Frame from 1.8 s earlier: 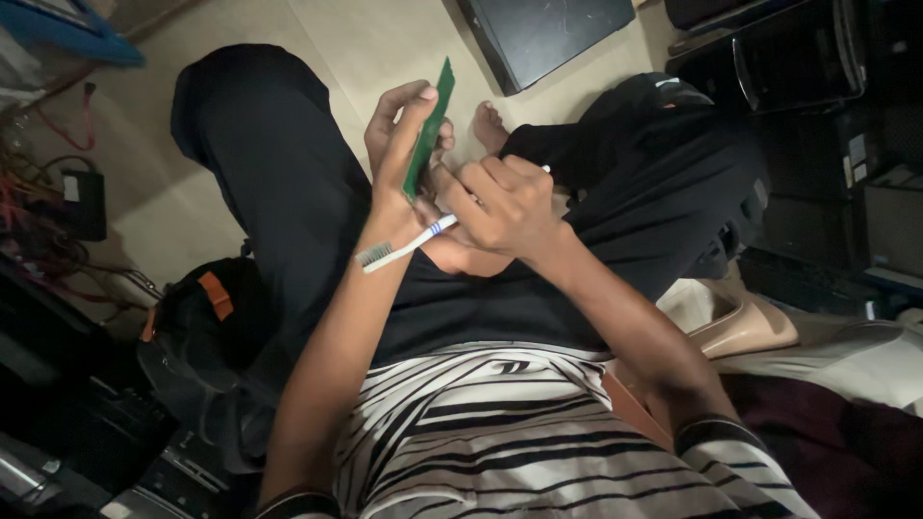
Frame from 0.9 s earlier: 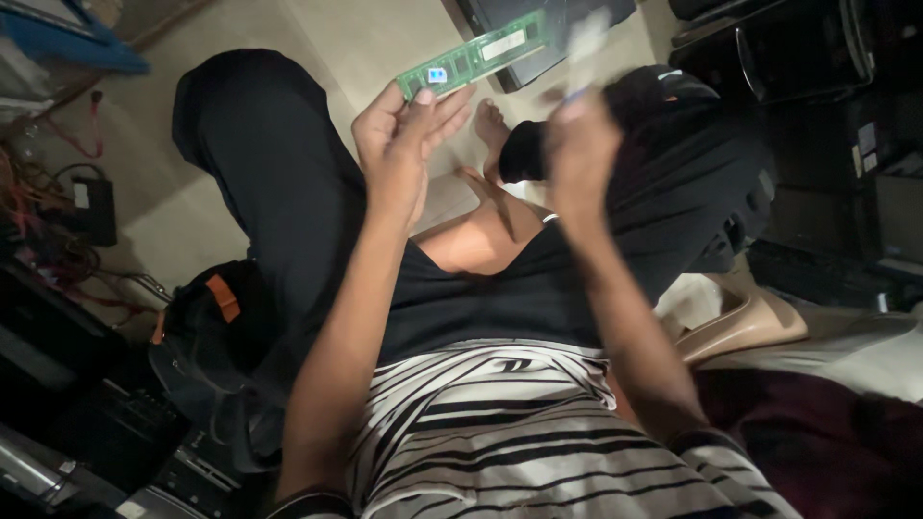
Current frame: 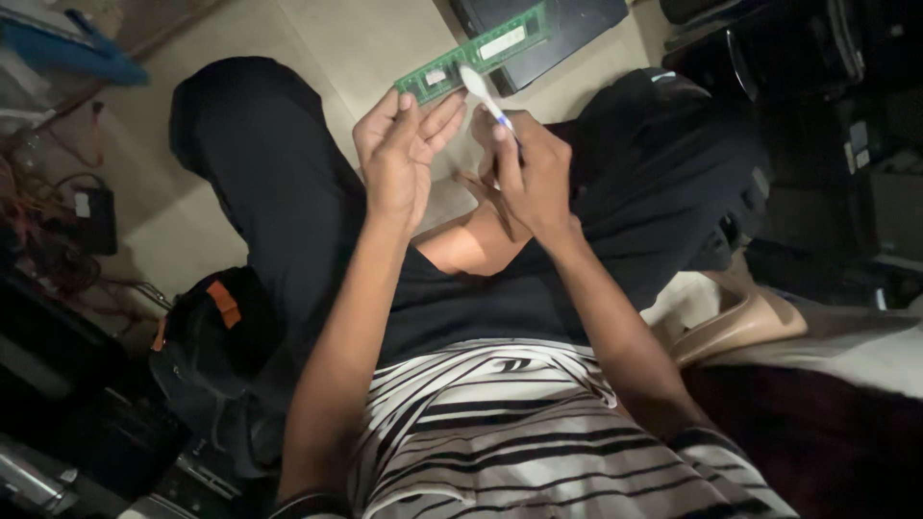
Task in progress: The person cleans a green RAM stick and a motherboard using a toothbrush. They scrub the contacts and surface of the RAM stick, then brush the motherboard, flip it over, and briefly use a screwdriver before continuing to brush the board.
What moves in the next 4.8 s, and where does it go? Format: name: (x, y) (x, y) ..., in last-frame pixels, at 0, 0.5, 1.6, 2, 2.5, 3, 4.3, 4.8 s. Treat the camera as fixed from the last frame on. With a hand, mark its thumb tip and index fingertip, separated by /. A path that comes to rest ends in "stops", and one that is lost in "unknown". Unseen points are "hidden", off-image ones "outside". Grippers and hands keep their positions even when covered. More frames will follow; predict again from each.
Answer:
green RAM stick: (472, 56) (456, 149) (455, 96) (457, 91) (470, 106) (449, 86) (396, 53) (416, 69)
white and blue toothbrush: (500, 120) (559, 120) (499, 114) (502, 133) (536, 60) (498, 127) (463, 98) (484, 84)
left hand: (407, 92)/(437, 77) (405, 126)/(422, 135) (447, 87)/(445, 109) (449, 82)/(448, 98) (462, 99)/(459, 116) (440, 78)/(441, 97) (388, 55)/(426, 52) (420, 69)/(424, 82)
right hand: (518, 115)/(514, 115) (522, 124)/(513, 138) (510, 128)/(505, 147) (506, 146)/(507, 162) (540, 80)/(534, 100) (504, 136)/(518, 148) (457, 114)/(465, 120) (484, 85)/(499, 85)

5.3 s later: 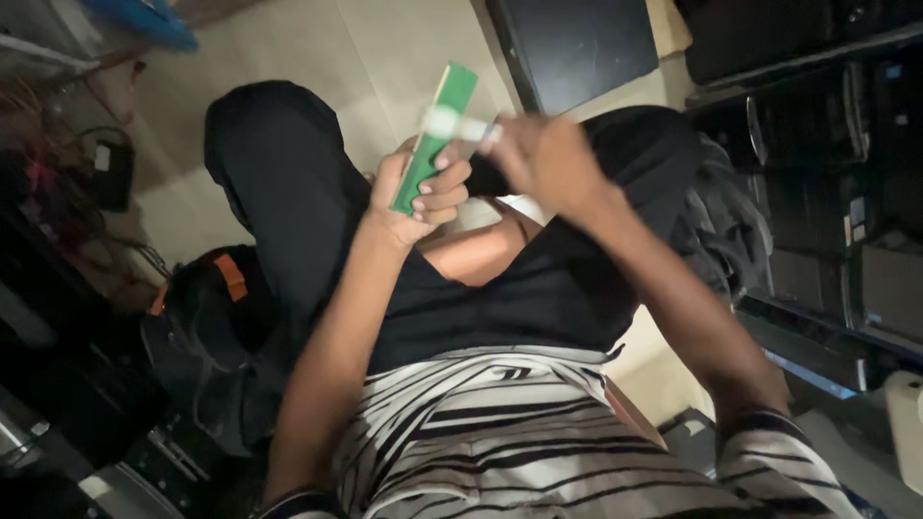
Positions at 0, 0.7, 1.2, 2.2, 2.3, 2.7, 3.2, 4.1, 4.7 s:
green RAM stick: (434, 138) (456, 141) (444, 130) (454, 156) (441, 135) (450, 147) (434, 133) (443, 146) (482, 187)
white and blue toothbrush: (486, 133) (505, 143) (487, 199) (544, 96) (481, 164) (485, 150) (487, 209) (486, 179) (560, 136)
left hand: (431, 141)/(432, 166) (441, 132)/(443, 147) (429, 120)/(434, 142) (450, 131)/(457, 148) (429, 110)/(440, 132) (445, 121)/(459, 137) (423, 110)/(427, 137) (439, 118)/(445, 142) (484, 169)/(470, 181)
right hand: (493, 129)/(499, 134) (506, 156)/(516, 149) (494, 195)/(502, 199) (536, 104)/(505, 124) (495, 167)/(490, 182) (489, 171)/(488, 177) (489, 212)/(488, 211) (503, 177)/(509, 182) (521, 158)/(529, 179)

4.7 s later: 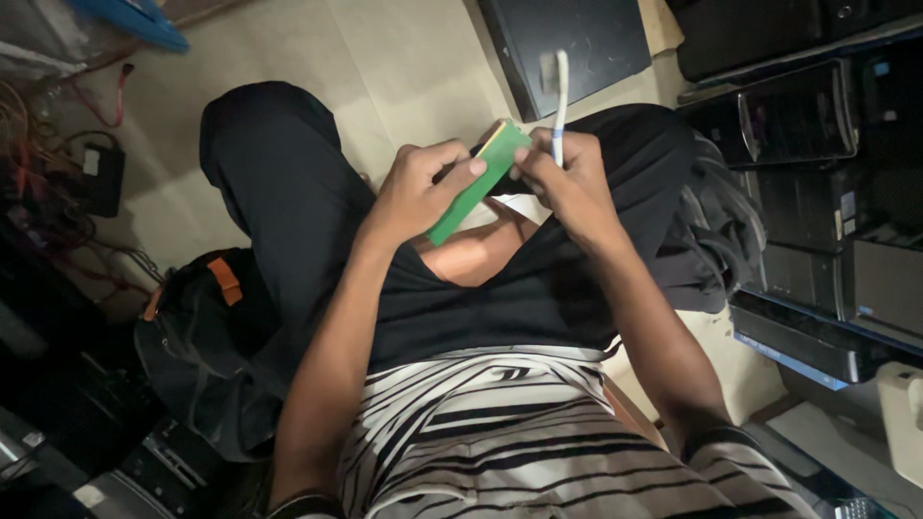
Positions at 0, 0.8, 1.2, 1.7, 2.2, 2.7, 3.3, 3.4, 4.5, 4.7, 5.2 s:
green RAM stick: (477, 183) (448, 180) (450, 178) (468, 203) (453, 137) (417, 144) (432, 176) (428, 175) (467, 164) stops
white and blue toothbrush: (558, 133) (501, 202) (500, 203) (548, 173) (522, 210) (471, 228) (497, 104) (503, 114) (567, 127) (538, 149) (539, 276)
left hand: (479, 164)/(465, 176) (484, 152)/(446, 167) (480, 146)/(447, 165) (491, 162)/(459, 175) (415, 100)/(446, 95) (397, 89)/(421, 125) (427, 107)/(438, 149) (422, 109)/(436, 150) (461, 77)/(481, 133) (461, 75)/(488, 132) (441, 110)/(486, 137)
right hand: (518, 154)/(526, 176) (518, 203)/(521, 220) (507, 207)/(514, 219) (521, 188)/(526, 205) (495, 196)/(500, 190) (481, 230)/(478, 231) (506, 126)/(508, 145) (513, 118)/(513, 143) (565, 134)/(563, 150) (549, 157)/(548, 165) (534, 274)/(532, 261)

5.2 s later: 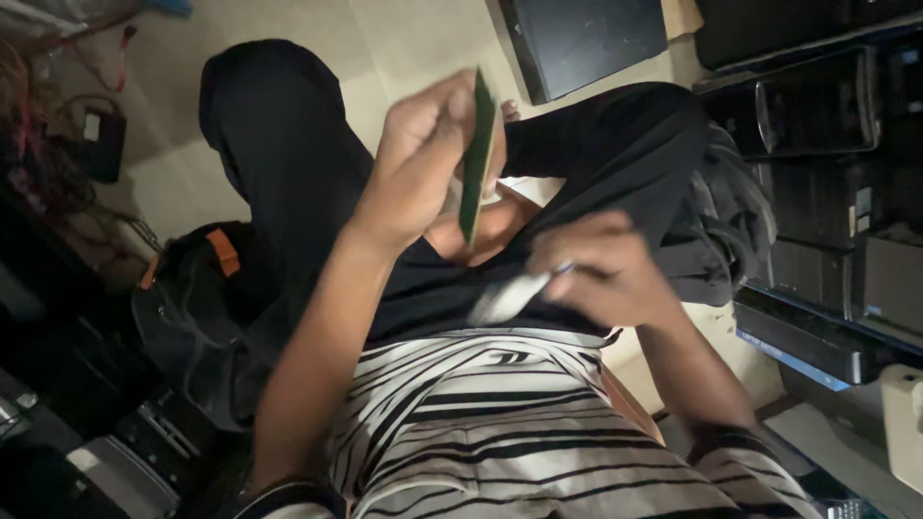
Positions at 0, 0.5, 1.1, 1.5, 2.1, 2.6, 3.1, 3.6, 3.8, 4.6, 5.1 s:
green RAM stick: (477, 156) (486, 228) (486, 218) (465, 164) (467, 152) (459, 162) (470, 140) (479, 169) (490, 203) (440, 83) outside
white and blue toothbrush: (544, 280) (579, 229) (586, 210) (601, 147) (542, 186) (537, 231) (532, 197) (557, 235) (650, 171) (546, 203) outside
left hand: (458, 100)/(501, 132) (492, 194)/(461, 219) (489, 179)/(458, 205) (468, 88)/(507, 129) (474, 68)/(513, 108) (472, 76)/(496, 121) (473, 57)/(503, 101) (533, 111)/(543, 155) (576, 163)/(578, 204) outside/(472, 40) outside
right hand: (540, 278)/(536, 264) (574, 232)/(585, 228) (582, 200)/(594, 201) (592, 146)/(605, 153) (542, 196)/(557, 194) (535, 241)/(552, 227) (533, 207)/(541, 201) (558, 241)/(570, 239) (661, 185)/(665, 196) (514, 241)/(532, 205) outside

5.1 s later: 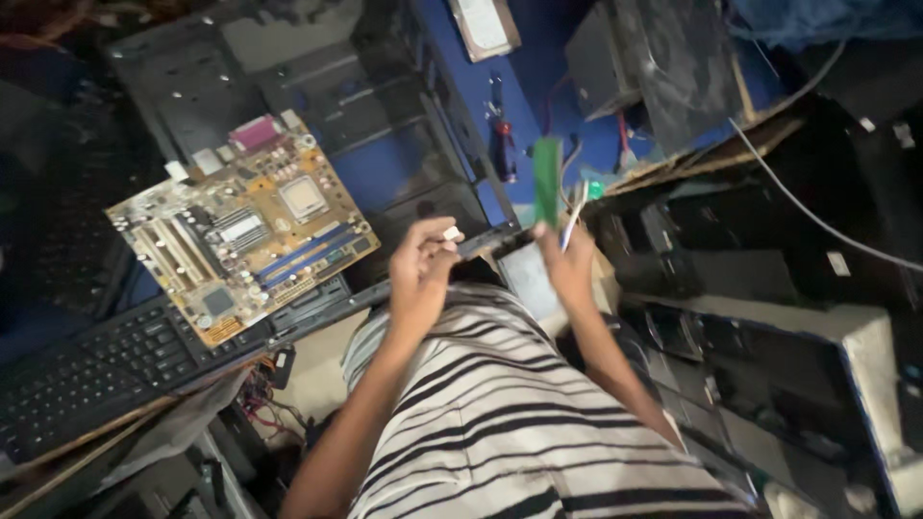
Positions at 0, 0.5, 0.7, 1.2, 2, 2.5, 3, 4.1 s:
green RAM stick: (547, 183) (528, 136) stops
white and blue toothbrush: (570, 228) (585, 160) (579, 171) (578, 195) (390, 210) (334, 216) (328, 206) (317, 225)
yellow-brown motherboard: (242, 231) (242, 231) (242, 231) (242, 231) (242, 231) (236, 258) stops
left hand: (453, 244)/(451, 224) (446, 238)/(445, 224) (447, 238)/(446, 224) (450, 247)/(452, 237) (159, 322)/(114, 322) (189, 319)/(165, 322) stops
right hand: (538, 229)/(536, 241) (563, 155)/(574, 166) (569, 169)/(574, 184) (560, 194)/(556, 204) (398, 217)/(400, 229) (346, 221)/(352, 216) (336, 210)/(344, 206) (323, 226)/(331, 219)

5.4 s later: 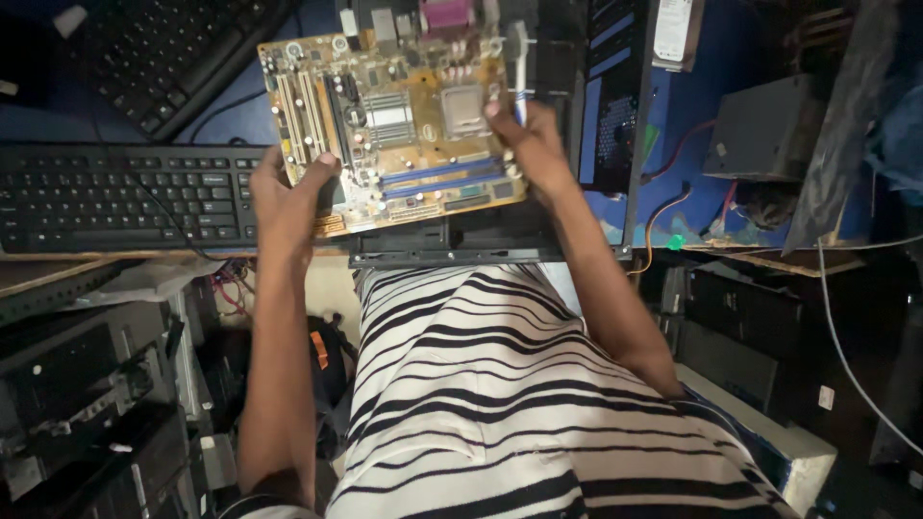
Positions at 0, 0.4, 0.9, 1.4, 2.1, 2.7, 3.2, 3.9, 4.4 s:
white and blue toothbrush: (521, 101) (637, 111) (801, 141) (724, 142) (603, 220) (606, 209) (595, 220) (574, 214) (561, 200)
yellow-brown motherboard: (392, 123) (451, 127) (470, 137) (472, 140) (485, 162) (496, 190) (484, 197) (443, 145) (456, 157)
left hand: (329, 159)/(318, 143) (375, 173)/(356, 134) (435, 236)/(410, 183) (454, 249)/(425, 203) (562, 274)/(520, 178) (626, 327)/(592, 224) (622, 305)/(583, 213) (508, 229)/(474, 198) (495, 221)/(474, 228)
right hand: (488, 108)/(493, 131) (580, 117)/(577, 101) (805, 145)/(796, 128) (741, 156)/(752, 141) (634, 255)/(638, 204) (625, 233)/(628, 200) (606, 241)/(617, 207) (600, 258)/(598, 215) (598, 256)/(585, 214)

